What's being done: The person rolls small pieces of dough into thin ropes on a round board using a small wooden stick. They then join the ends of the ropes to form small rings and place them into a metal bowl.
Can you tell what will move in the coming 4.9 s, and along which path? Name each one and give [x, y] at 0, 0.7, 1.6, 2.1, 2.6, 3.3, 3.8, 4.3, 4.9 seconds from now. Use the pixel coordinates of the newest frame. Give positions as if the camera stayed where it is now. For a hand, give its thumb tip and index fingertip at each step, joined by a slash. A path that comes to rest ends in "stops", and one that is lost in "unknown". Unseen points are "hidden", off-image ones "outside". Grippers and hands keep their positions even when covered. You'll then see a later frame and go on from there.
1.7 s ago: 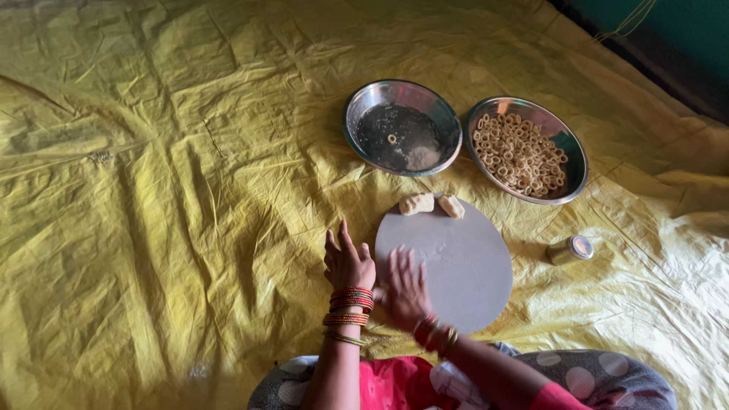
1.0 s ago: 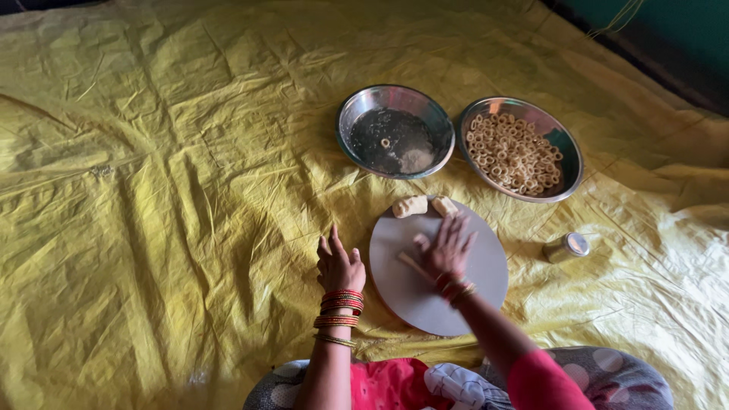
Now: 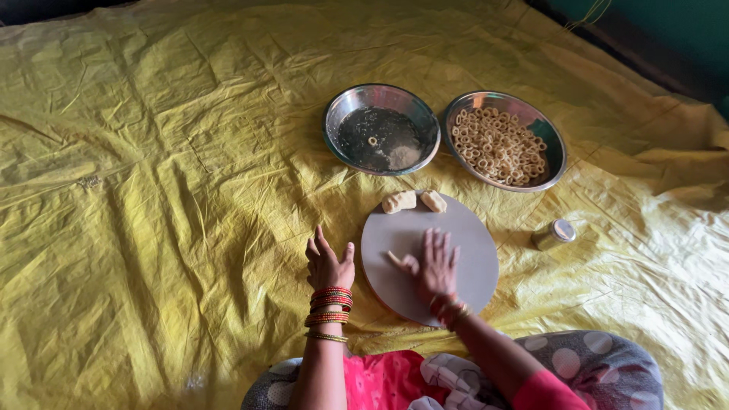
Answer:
thin dough rope: [417, 273] [397, 293] [414, 260] [416, 287] [413, 295] [409, 260] [399, 272] [413, 279] [420, 256]
left hand: [351, 243]/[315, 224] [354, 243]/[314, 225] [362, 252]/[355, 260] [417, 293]/[405, 301] [415, 301]/[389, 274] [378, 267]/[378, 253] [371, 263]/[367, 245] [299, 228]/[269, 222] [289, 230]/[252, 236]
right hand: [409, 258]/[431, 228] [387, 291]/[407, 257] [433, 269]/[437, 264] [430, 292]/[429, 284] [393, 267]/[398, 257] [438, 257]/[436, 253] [411, 277]/[413, 263] [420, 243]/[437, 218] [404, 235]/[430, 204]

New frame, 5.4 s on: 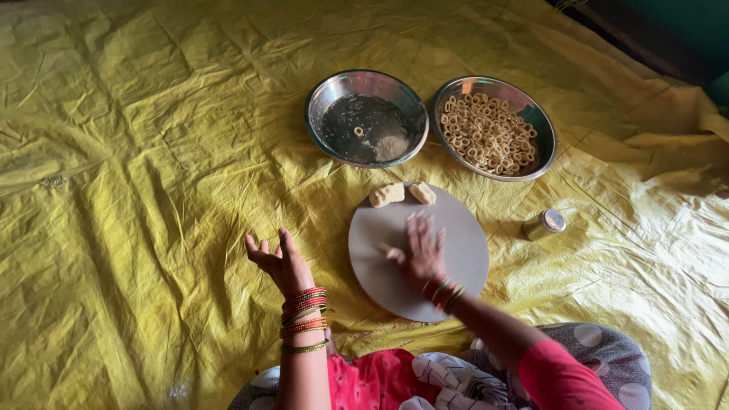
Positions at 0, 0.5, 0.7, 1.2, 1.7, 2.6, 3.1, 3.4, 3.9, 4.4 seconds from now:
thin dough rope: [420, 250] [423, 247] [417, 264] [412, 272] [407, 280] [427, 243] [420, 249] [407, 264] [417, 250] [412, 263]
left hand: [282, 228]/[243, 235] [284, 229]/[247, 235] [282, 229]/[245, 234] [282, 226]/[249, 231] [286, 230]/[255, 234] stops
right hand: [409, 247]/[410, 213] [403, 271]/[424, 235] [393, 280]/[404, 250] [389, 279]/[397, 238] [386, 280]/[394, 240] [436, 227]/[463, 201] [419, 242]/[447, 211] [401, 271]/[422, 236] [414, 241]/[443, 214] [399, 261]/[428, 230]

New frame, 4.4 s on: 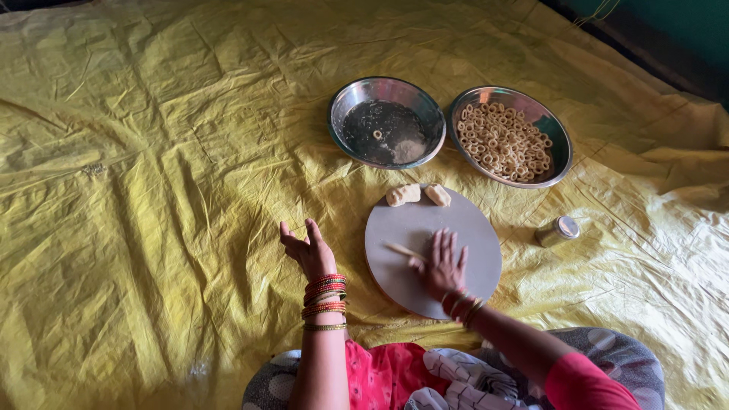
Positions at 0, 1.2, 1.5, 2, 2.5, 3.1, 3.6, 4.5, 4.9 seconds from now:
thin dough rope: [423, 260] [410, 279] [414, 271] [417, 267] [412, 270] [413, 259] [417, 260] [408, 267] [402, 274]
left hand: [307, 218]/[279, 222] [312, 217]/[284, 220] [313, 216]/[285, 219] stops
right hand: [410, 257]/[439, 230] [388, 270]/[418, 237] [404, 239]/[433, 211] [370, 265]/[400, 234] [360, 268]/[390, 235] [362, 243]/[395, 215] [373, 234]/[408, 215] [358, 285]/[388, 251] [400, 240]/[421, 219]

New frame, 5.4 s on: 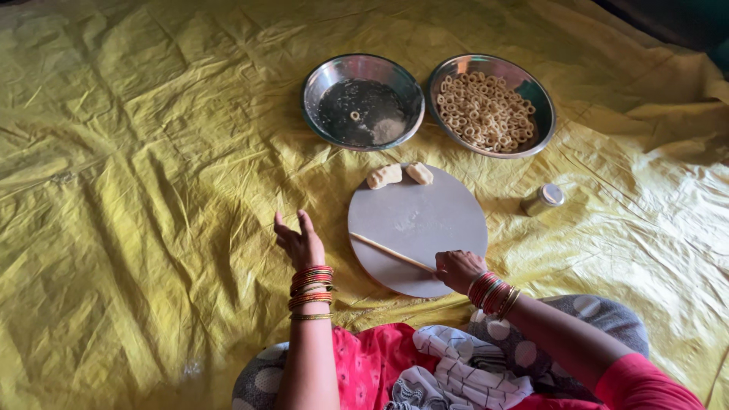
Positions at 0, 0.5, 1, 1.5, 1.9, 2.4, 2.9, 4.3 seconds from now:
right hand: [432, 275]/[441, 273] [408, 250]/[421, 211] [396, 268]/[412, 226] [391, 267]/[409, 224] [398, 254]/[419, 213] [397, 257]/[415, 217] [398, 256]/[410, 217] [434, 248]/[456, 247]

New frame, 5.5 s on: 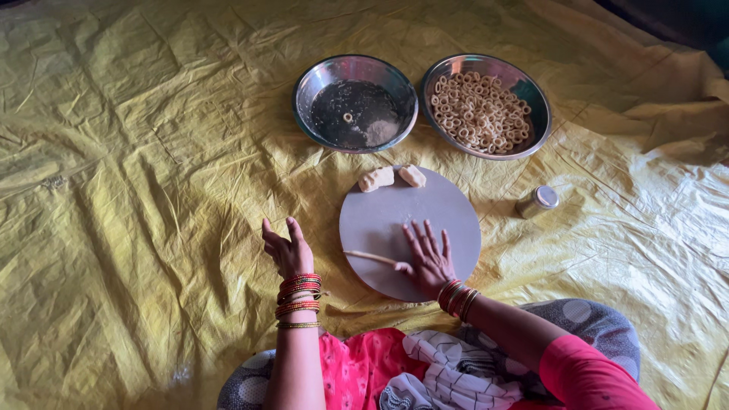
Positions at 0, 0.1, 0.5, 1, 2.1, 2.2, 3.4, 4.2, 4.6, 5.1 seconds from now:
thin dough rope: [394, 263] [393, 262] [401, 245] [398, 246] [388, 273] [390, 275] [421, 251] [408, 255] [412, 241] [417, 225]
right hand: [397, 264]/[410, 222] [398, 260]/[413, 221] [405, 249]/[429, 214] [388, 275]/[409, 232] [360, 253]/[383, 216] [356, 259]/[379, 221] [460, 276]/[464, 265] [349, 226]/[370, 191] [359, 211]/[379, 179] [387, 171]/[420, 144]

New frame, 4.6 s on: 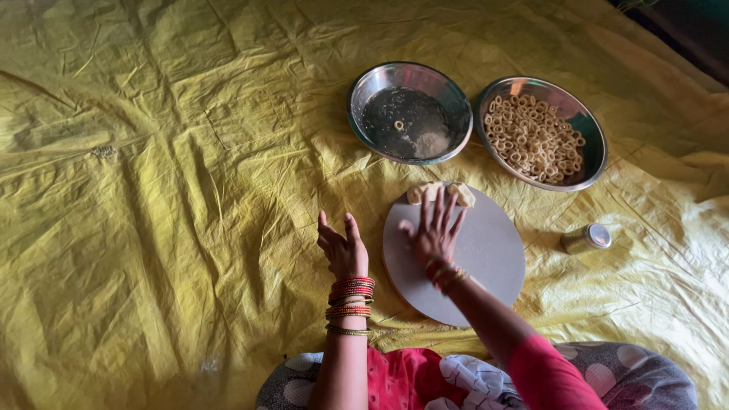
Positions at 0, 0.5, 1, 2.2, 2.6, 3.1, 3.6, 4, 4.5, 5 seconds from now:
thin dough rope: [456, 258] [463, 242] [458, 266] [446, 291] [463, 261] [450, 293] [448, 288] [447, 284] stops
left hand: [346, 212]/[318, 208] [345, 213]/[319, 211] [342, 216]/[315, 215] [346, 219]/[316, 217] [348, 217]/[319, 215] [347, 216]/[318, 214] [346, 215]/[318, 213] [346, 215]/[318, 213] [386, 244]/[374, 227] [400, 261]/[400, 262]
right hand: [403, 220]/[429, 189] [440, 183]/[479, 159] [395, 276]/[426, 240] [401, 269]/[427, 233] [445, 202]/[480, 181] [398, 306]/[419, 259] [397, 256]/[427, 222] [392, 255]/[425, 215] [432, 227]/[462, 199] [467, 304]/[478, 290]

